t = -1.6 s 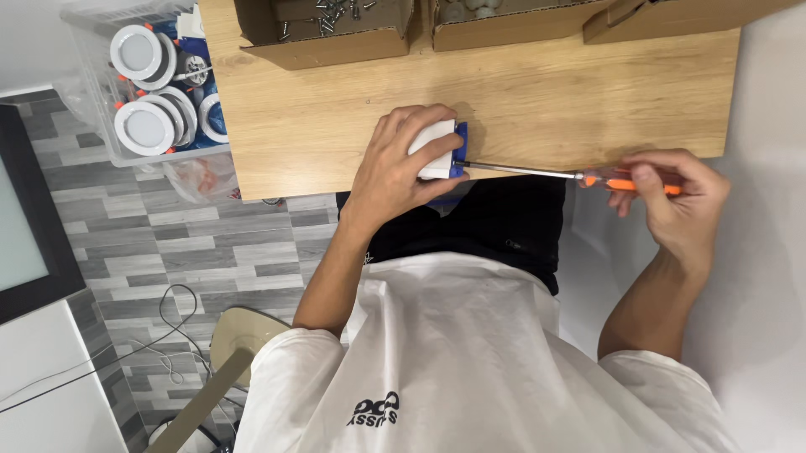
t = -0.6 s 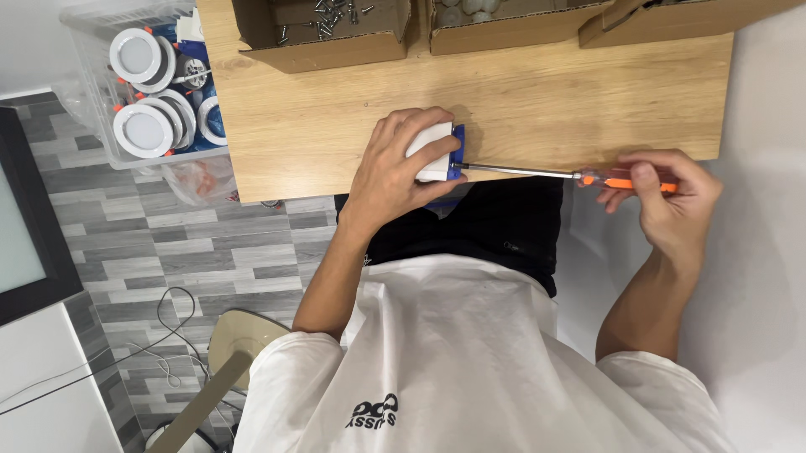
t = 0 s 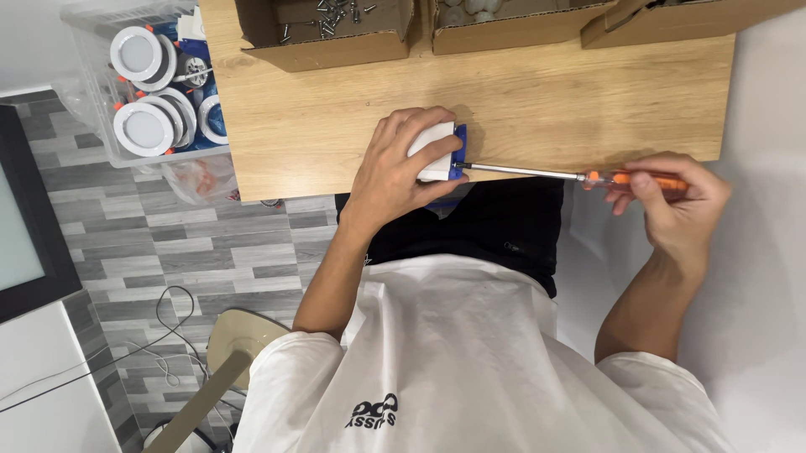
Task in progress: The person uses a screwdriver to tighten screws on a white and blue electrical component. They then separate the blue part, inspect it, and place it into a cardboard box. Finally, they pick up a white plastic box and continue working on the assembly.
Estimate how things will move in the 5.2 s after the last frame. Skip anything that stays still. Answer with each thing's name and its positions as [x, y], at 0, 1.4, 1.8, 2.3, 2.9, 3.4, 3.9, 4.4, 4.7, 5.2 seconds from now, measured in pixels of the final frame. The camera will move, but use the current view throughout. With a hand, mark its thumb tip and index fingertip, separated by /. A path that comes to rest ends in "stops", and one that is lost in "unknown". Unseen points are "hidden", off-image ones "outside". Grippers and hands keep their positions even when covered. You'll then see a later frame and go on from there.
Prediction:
orange-handled screwdriver: [574, 176] [576, 177] [583, 178] [587, 179] [605, 181] [605, 174] [597, 155] [586, 174] [582, 179] [580, 180]
small metal screw: hidden [455, 165] [456, 166] [459, 164] [406, 91] [340, 0] hidden hidden hidden hidden
left hand: [469, 174]/[458, 142] [452, 164]/[455, 144] [453, 164]/[455, 145] [461, 160]/[455, 148] [438, 151]/[431, 150] outside/[317, 16] [468, 177]/[451, 126] [468, 163]/[453, 139] [471, 167]/[453, 151] [470, 168]/[458, 149]
right hand: [633, 170]/[631, 168] [640, 179]/[635, 162] [628, 197]/[651, 177] [648, 193]/[658, 179] [676, 197]/[683, 184] [679, 202]/[679, 182] [670, 180]/[674, 166] [663, 192]/[663, 178] [659, 194]/[658, 181] [658, 191]/[651, 175]

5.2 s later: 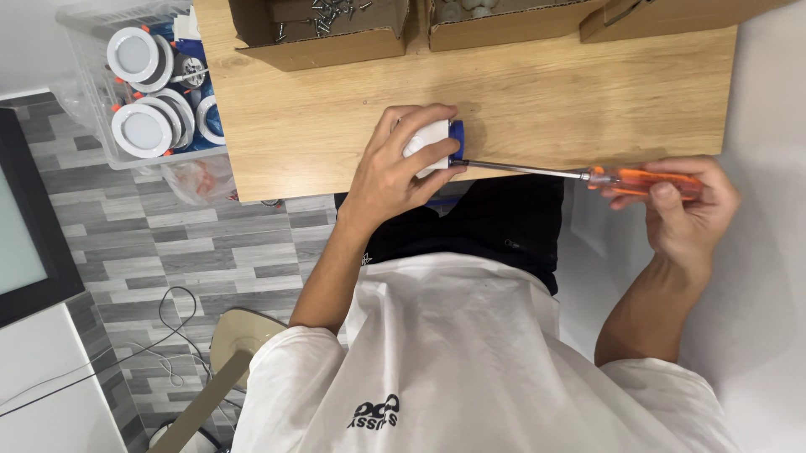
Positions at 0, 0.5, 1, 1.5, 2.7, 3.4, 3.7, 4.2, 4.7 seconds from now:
right hand: [659, 185]/[651, 169] [632, 187]/[632, 168] [649, 164]/[636, 148] [619, 201]/[630, 153] [646, 156]/[624, 153] [654, 153]/[627, 161] [631, 185]/[652, 170] [636, 179]/[644, 165] [637, 181]/[640, 167]

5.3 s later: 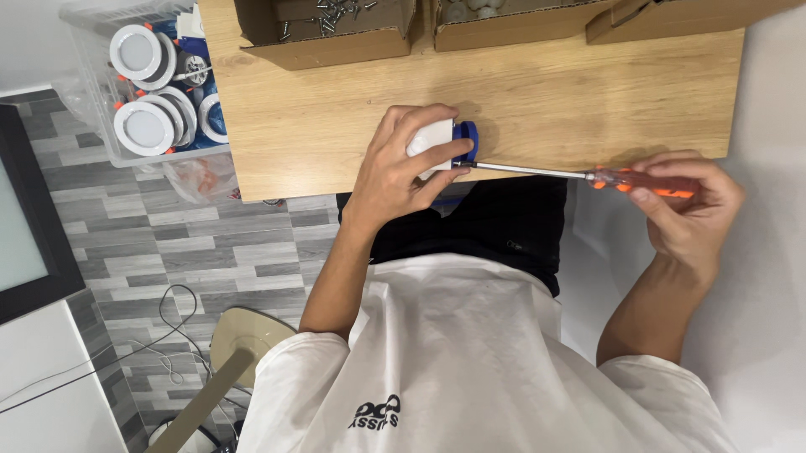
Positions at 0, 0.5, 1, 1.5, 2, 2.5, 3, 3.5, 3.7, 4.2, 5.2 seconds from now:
orange-handled screwdriver: [582, 175] [582, 175] [584, 178] [589, 177] [603, 182] [612, 166] [607, 162] [593, 177] [587, 179] [582, 180] [577, 175]
left hand: [468, 164]/[469, 146] [469, 163]/[470, 144] [454, 161]/[466, 144] [457, 154]/[461, 145] [468, 160]/[465, 164] [356, 23]/[336, 39] [476, 168]/[462, 124] [473, 165]/[461, 143] [473, 166]/[464, 144] stops
right hand: [633, 187]/[654, 173] [640, 186]/[655, 171] [641, 186]/[653, 175] [653, 179]/[649, 174] [677, 192]/[674, 184] [685, 197]/[684, 179] [678, 188]/[685, 172] [659, 191]/[667, 177] [653, 193]/[661, 176] [653, 170]/[636, 177] [631, 182]/[641, 165]

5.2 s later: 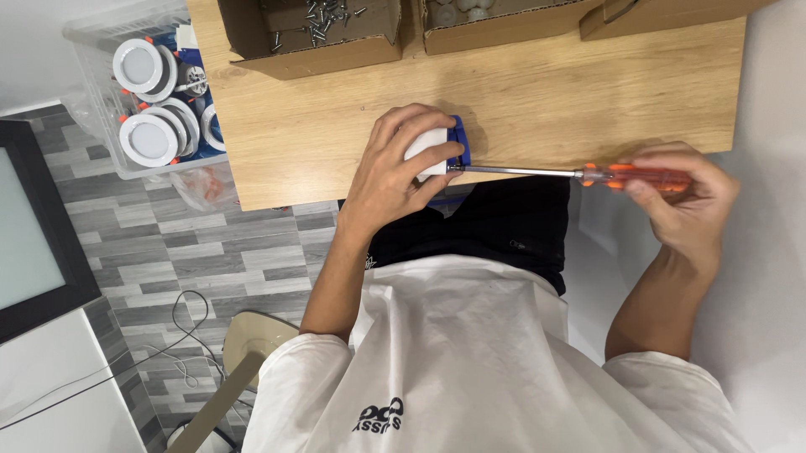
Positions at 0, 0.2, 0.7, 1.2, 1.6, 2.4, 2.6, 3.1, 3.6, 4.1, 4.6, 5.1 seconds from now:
right hand: [629, 179]/[639, 162] [615, 189]/[637, 170] [624, 185]/[647, 169] [624, 186]/[647, 168] [633, 166]/[631, 161] [629, 192]/[638, 157] [637, 158]/[628, 157] [643, 158]/[623, 156] [650, 158]/[629, 158] [632, 180]/[638, 156] [629, 174]/[638, 166] [646, 177]/[640, 166]

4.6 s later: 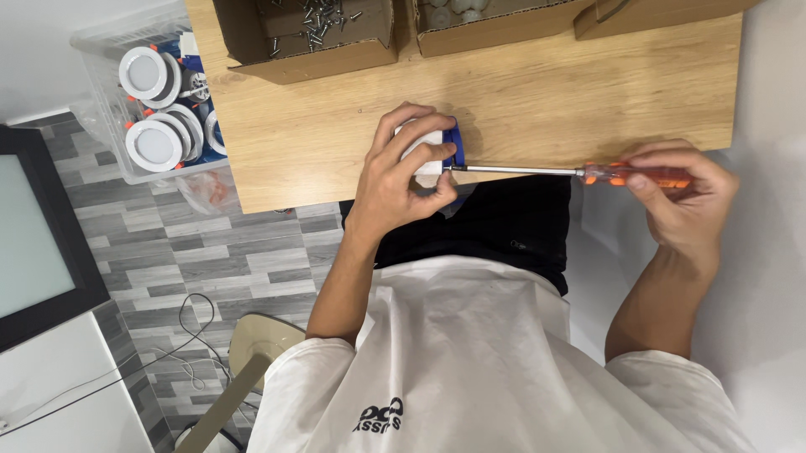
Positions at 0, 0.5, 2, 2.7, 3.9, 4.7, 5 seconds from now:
orange-handled screwdriver: [574, 171] [581, 173] [563, 91] [558, 90] [549, 88] stops
white plastic socket housing: [422, 150] [421, 151] [435, 147] [443, 145] [416, 124] stops
blue socket with black terminal block: [455, 145] [454, 146] [454, 151] [427, 125] outside outside outside
black rubber gasket: hidden hidden hidden hidden [568, 5] outside outside
left hand: [444, 164]/[450, 153] [456, 162]/[452, 154] [461, 174]/[470, 123] [454, 157]/[445, 114] unknown
right hand: [628, 172]/[637, 163] [644, 174]/[638, 164] [600, 108]/[613, 92] [591, 116]/[605, 98] unknown

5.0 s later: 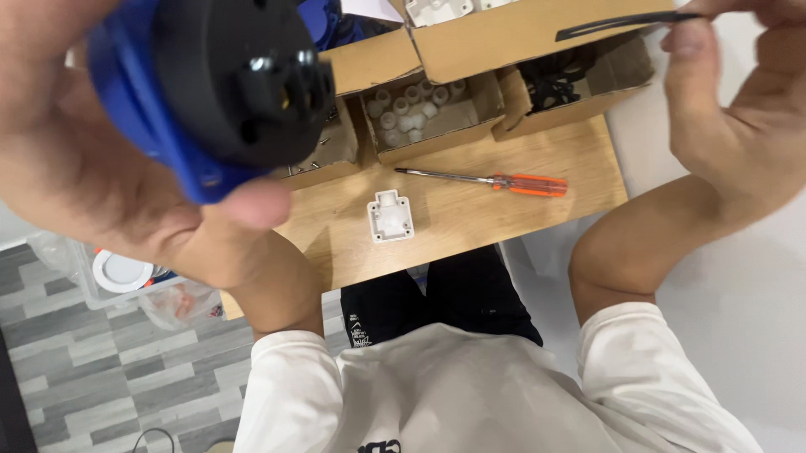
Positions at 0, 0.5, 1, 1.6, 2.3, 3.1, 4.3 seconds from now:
orange-handled screwdriver: [485, 180] [485, 180] [488, 171] [587, 118] [457, 71] [448, 54] [464, 83]
blue socket with black terminal block: [212, 82] [271, 74] [310, 77] [306, 72] [194, 102] [236, 45] [262, 87]
black rubber gasket: [627, 23] [610, 63] hidden hidden hidden hidden hidden
left hand: [276, 203]/outside [113, 159]/outside [135, 54]/[366, 9] [154, 33]/outside unknown
right hand: [691, 21]/[745, 25] [628, 58]/[620, 48] [456, 174]/[462, 158] [581, 128]/[573, 100] [462, 47]/[454, 71] [471, 31]/[421, 51] [480, 55]/[451, 74]

